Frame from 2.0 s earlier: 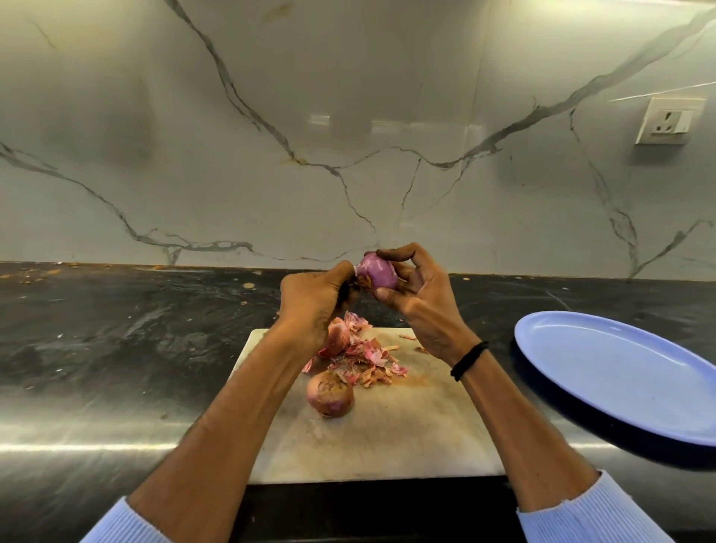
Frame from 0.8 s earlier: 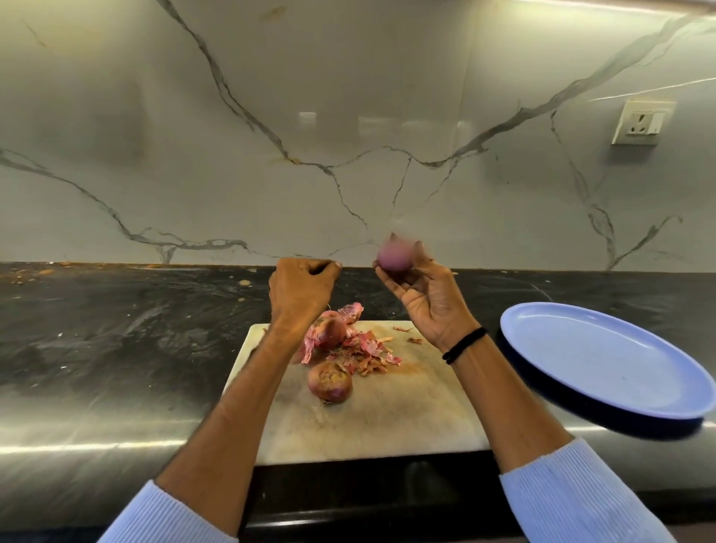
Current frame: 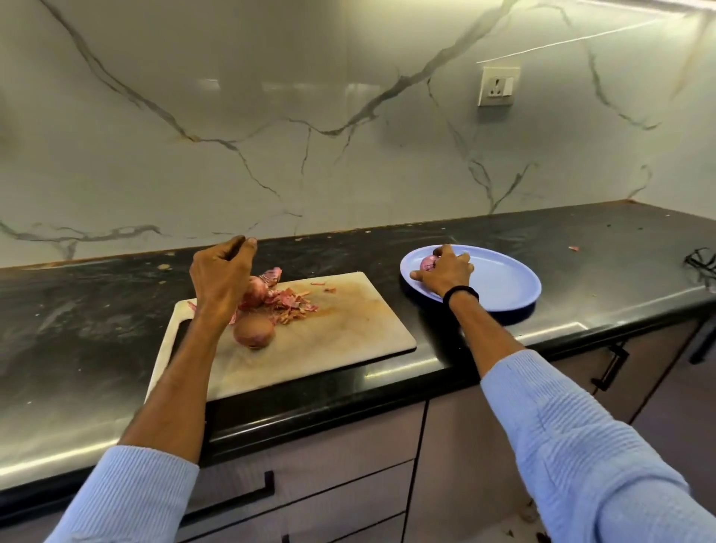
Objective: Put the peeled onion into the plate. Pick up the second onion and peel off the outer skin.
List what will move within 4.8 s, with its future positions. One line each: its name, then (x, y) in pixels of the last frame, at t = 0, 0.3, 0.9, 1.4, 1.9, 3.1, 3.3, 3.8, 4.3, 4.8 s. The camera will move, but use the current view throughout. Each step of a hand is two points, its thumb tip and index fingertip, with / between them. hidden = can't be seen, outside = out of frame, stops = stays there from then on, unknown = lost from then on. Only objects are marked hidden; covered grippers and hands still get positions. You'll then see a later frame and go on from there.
red onion with pinkish skin: (252, 292) (252, 292) (252, 291) (255, 259) (252, 246) (249, 242) (252, 245) (252, 252) (250, 250) (242, 249)
left hand: (251, 237)/(249, 239) (242, 235)/(250, 241) (195, 233)/(219, 247) (228, 234)/(248, 249) (233, 232)/(246, 225) (230, 226)/(252, 239) (235, 225)/(254, 240) (243, 227)/(237, 241) (241, 227)/(234, 234) (220, 229)/(228, 233)
right hand: (410, 273)/(437, 256) (431, 250)/(447, 250) (242, 295)/(254, 272) (242, 262)/(258, 258) (265, 233)/(253, 246) (255, 244)/(251, 225) (260, 242)/(257, 229) (266, 235)/(263, 231) (266, 231)/(266, 245) (280, 236)/(273, 227)

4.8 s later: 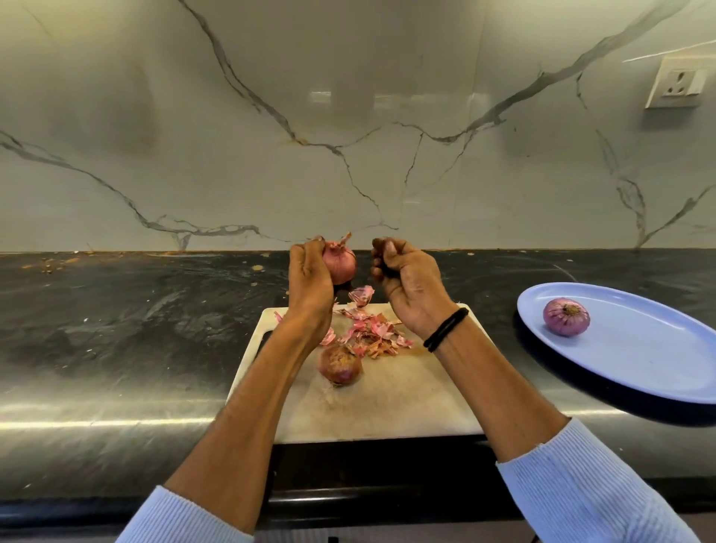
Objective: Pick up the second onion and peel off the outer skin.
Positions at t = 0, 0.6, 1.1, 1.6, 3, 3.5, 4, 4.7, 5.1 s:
red onion with pinkish skin: (338, 263) (343, 263) (354, 266) (361, 270) (354, 261) (365, 247) (351, 245) (337, 249) (339, 250)
left hand: (319, 240)/(326, 244) (328, 234)/(330, 243) (349, 238)/(340, 249) (351, 244)/(343, 252) (330, 227)/(353, 239) (381, 246)/(368, 232) (332, 234)/(347, 235) (326, 222)/(336, 240) (329, 224)/(350, 238)
right hand: (381, 254)/(376, 243) (352, 248)/(350, 245) (376, 236)/(374, 252) (384, 242)/(375, 255) (368, 236)/(365, 237) (394, 227)/(389, 232) (401, 230)/(395, 231) (432, 233)/(431, 229) (357, 234)/(353, 232)

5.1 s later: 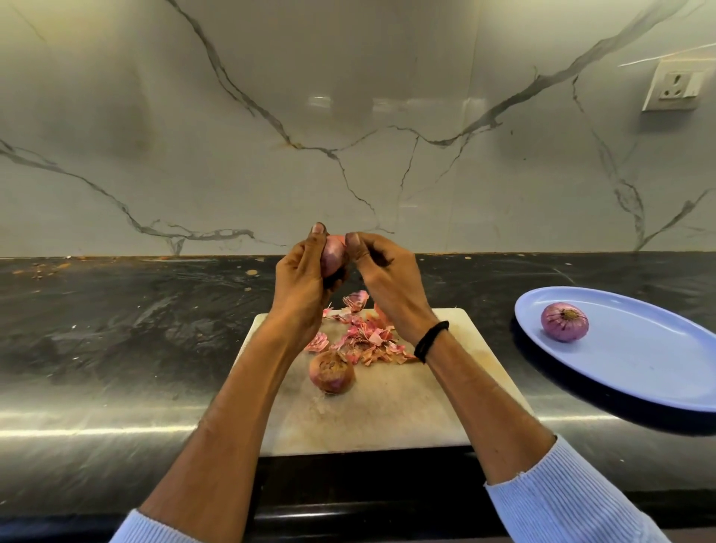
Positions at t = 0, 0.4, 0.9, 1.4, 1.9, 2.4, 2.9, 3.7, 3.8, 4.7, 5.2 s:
red onion with pinkish skin: (331, 255) (341, 256) (351, 253) (337, 251) (337, 250) (340, 246) (345, 251) (347, 253) (341, 250) stops
left hand: (321, 228)/(342, 242) (335, 233)/(352, 241) (335, 236)/(349, 237) (323, 227)/(340, 240) (324, 237)/(339, 233) (345, 253)/(333, 231) (354, 256)/(341, 230) (351, 254)/(340, 232) (346, 247)/(341, 234) (324, 238)/(339, 235) (326, 243)/(338, 242)
right hand: (349, 239)/(346, 237) (349, 240)/(348, 233) (376, 238)/(371, 236) (394, 222)/(385, 249) (359, 240)/(361, 240) (357, 245)/(360, 232) (363, 244)/(367, 237) (376, 258)/(363, 254) (370, 263)/(356, 258) (344, 272)/(342, 240) (342, 271)/(350, 238)

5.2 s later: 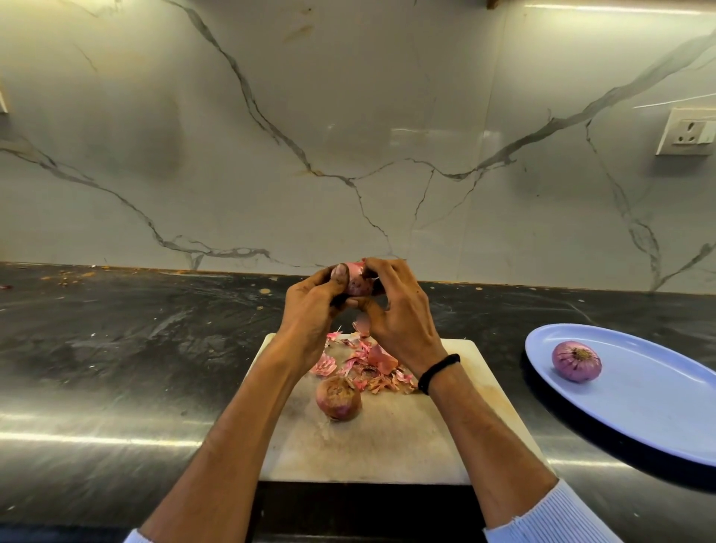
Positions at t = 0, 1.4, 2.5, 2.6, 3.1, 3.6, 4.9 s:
left hand: (341, 269)/(352, 269) (339, 270)/(344, 262) (348, 271)/(353, 267) (349, 270)/(351, 265) (349, 270)/(352, 264) (326, 273)/(338, 261) (340, 269)/(348, 257)
right hand: (354, 297)/(364, 266) (362, 290)/(371, 276) (360, 289)/(372, 287) (356, 292)/(370, 279) (374, 290)/(371, 284) (375, 280)/(382, 276) (364, 286)/(366, 276)

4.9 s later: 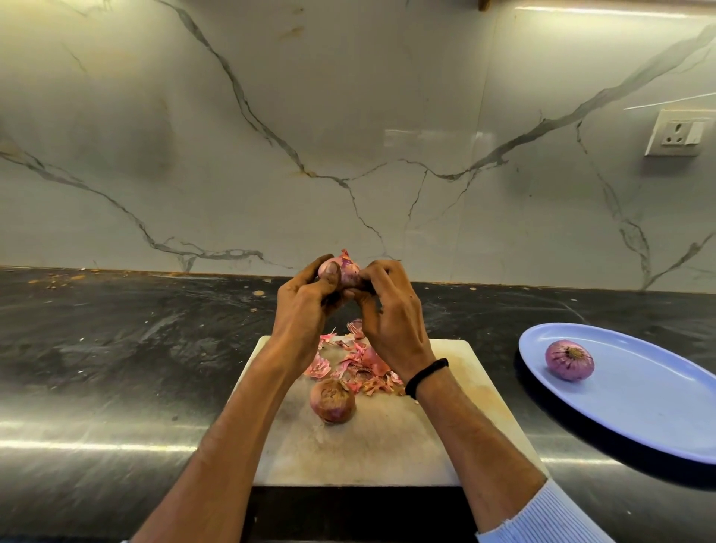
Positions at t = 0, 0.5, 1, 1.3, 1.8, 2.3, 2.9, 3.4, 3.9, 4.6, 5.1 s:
left hand: (333, 270)/(341, 258) (340, 278)/(341, 262) (328, 273)/(334, 258) (334, 277)/(334, 257) (343, 277)/(331, 259) (334, 270)/(322, 257) (338, 268)/(345, 264) (343, 269)/(348, 262) (340, 267)/(345, 261) (333, 262)/(341, 268) (325, 274)/(322, 263)
right hand: (358, 287)/(360, 277) (358, 292)/(360, 265) (351, 290)/(361, 270) (352, 289)/(358, 264) (359, 285)/(362, 271) (367, 288)/(363, 279) (355, 291)/(361, 265) (362, 286)/(362, 268) (360, 284)/(363, 274) (382, 281)/(373, 273) (348, 294)/(359, 258)

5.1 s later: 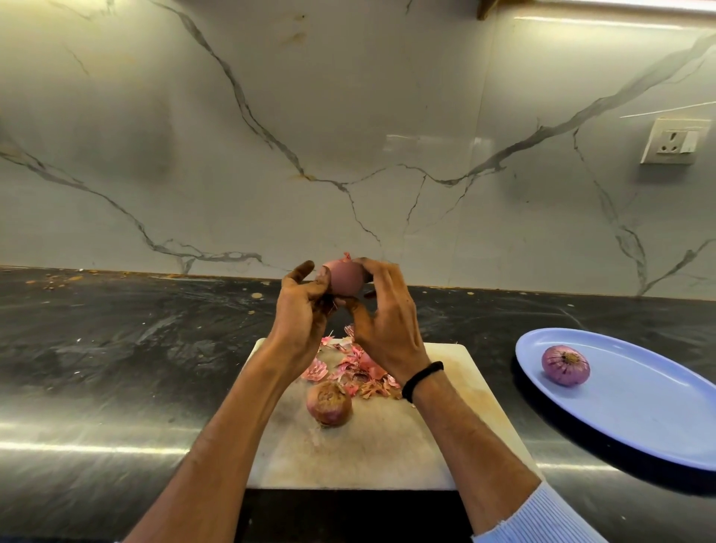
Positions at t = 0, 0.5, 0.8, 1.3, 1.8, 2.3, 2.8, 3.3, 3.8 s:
red onion with pinkish skin: (345, 278) (334, 278) (337, 283) (328, 271) (337, 279) stops
left hand: (323, 277)/(320, 266) (308, 271)/(332, 270) (319, 261)/(340, 270) (310, 267)/(328, 266) (324, 272)/(335, 263) (323, 268)/(332, 261) stops
right hand: (345, 298)/(357, 262) (338, 301)/(351, 266) (335, 304)/(352, 265) (340, 293)/(352, 289) (337, 302)/(354, 265) (339, 299)/(355, 267) (353, 297)/(354, 282) stops

